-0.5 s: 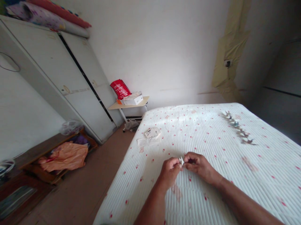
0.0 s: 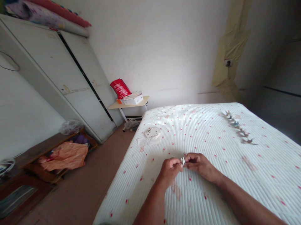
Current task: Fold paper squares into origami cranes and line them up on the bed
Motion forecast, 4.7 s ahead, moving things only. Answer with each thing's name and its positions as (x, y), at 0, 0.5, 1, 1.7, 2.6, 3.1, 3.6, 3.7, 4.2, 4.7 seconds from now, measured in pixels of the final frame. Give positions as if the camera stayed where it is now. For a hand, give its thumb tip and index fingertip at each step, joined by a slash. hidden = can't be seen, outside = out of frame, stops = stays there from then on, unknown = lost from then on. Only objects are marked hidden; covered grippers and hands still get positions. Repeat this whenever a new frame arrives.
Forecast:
left hand: (181, 165)/(182, 172) (183, 168)/(183, 169) (182, 166)/(182, 171) (181, 161)/(180, 166) (180, 161)/(182, 164) (177, 159)/(180, 162) stops
right hand: (184, 165)/(188, 166) (185, 165)/(187, 166) (184, 164)/(186, 165) (187, 150)/(184, 160) (188, 147)/(187, 159) (185, 152)/(186, 162) (184, 156)/(185, 163) (184, 156)/(185, 163) (185, 156)/(186, 162) (184, 159)/(185, 160)

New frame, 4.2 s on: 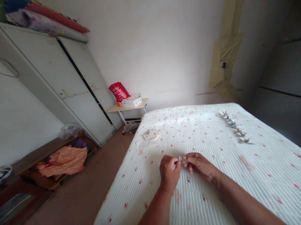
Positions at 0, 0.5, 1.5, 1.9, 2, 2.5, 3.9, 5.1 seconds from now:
right hand: (183, 157)/(185, 163) (183, 160)/(184, 161) (183, 161)/(183, 166) (184, 162)/(182, 166) (184, 163)/(183, 166) (188, 162)/(183, 162) (189, 162)/(183, 164) (192, 161)/(185, 162)

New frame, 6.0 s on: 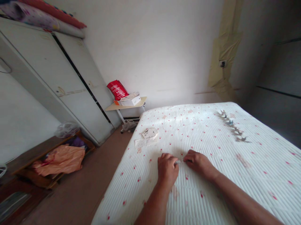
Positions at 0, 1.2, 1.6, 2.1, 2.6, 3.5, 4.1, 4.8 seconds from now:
right hand: (189, 161)/(185, 164) (189, 161)/(186, 165) (190, 161)/(186, 164) (188, 160)/(189, 164) (188, 161)/(188, 165) (190, 162)/(187, 164) (192, 161)/(187, 163) (186, 157)/(181, 155)

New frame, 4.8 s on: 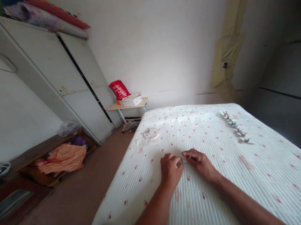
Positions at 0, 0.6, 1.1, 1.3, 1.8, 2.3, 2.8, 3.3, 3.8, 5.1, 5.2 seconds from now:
right hand: (187, 158)/(182, 156) (185, 160)/(185, 163) (186, 159)/(184, 161) (186, 159)/(185, 162) (185, 160)/(186, 163) (189, 160)/(182, 158) (188, 161)/(183, 160) (187, 158)/(185, 161) stops

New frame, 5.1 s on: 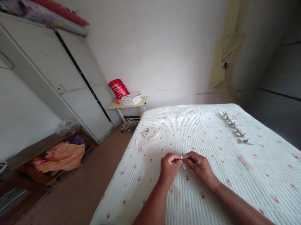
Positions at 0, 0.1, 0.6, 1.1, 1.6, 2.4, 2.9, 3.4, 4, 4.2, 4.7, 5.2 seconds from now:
white patterned folded origami paper: (183, 161) (183, 160) (182, 162) (182, 159) (182, 159) (182, 158) (182, 156) (185, 157) (184, 157) (184, 157) (186, 155) (189, 159)
left hand: (179, 161)/(181, 160) (178, 162)/(181, 158) (179, 160)/(181, 160) (178, 158)/(180, 159) (179, 160)/(180, 158) (178, 157)/(179, 158) (178, 156)/(180, 150) (180, 157)/(186, 155) (178, 155)/(182, 158) (179, 156)/(183, 157) (175, 157)/(178, 157) (191, 165)/(188, 162)
right hand: (185, 158)/(184, 161) (185, 158)/(184, 161) (184, 161)/(183, 163) (186, 158)/(186, 162) (186, 157)/(186, 161) (185, 158)/(186, 162) (187, 158)/(187, 162) (188, 157)/(189, 162) (187, 157)/(188, 162) (187, 157)/(187, 161) (191, 157)/(191, 161) (192, 153)/(192, 158)

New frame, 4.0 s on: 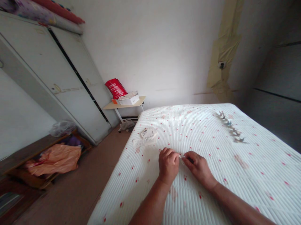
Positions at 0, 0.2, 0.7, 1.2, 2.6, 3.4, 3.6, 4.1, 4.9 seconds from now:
left hand: (176, 155)/(180, 158) (177, 156)/(181, 157) (173, 157)/(176, 157) (189, 165)/(186, 162) (175, 164)/(181, 162) (178, 167)/(183, 165) (179, 166)/(183, 167) (182, 167)/(185, 166) (175, 163)/(186, 159)
right hand: (185, 157)/(186, 162) (185, 157)/(185, 161) (189, 157)/(189, 160) (190, 153)/(190, 158) (187, 158)/(188, 162) (193, 163)/(188, 162) (196, 163)/(188, 160) (192, 166)/(189, 165) (193, 167)/(187, 163)

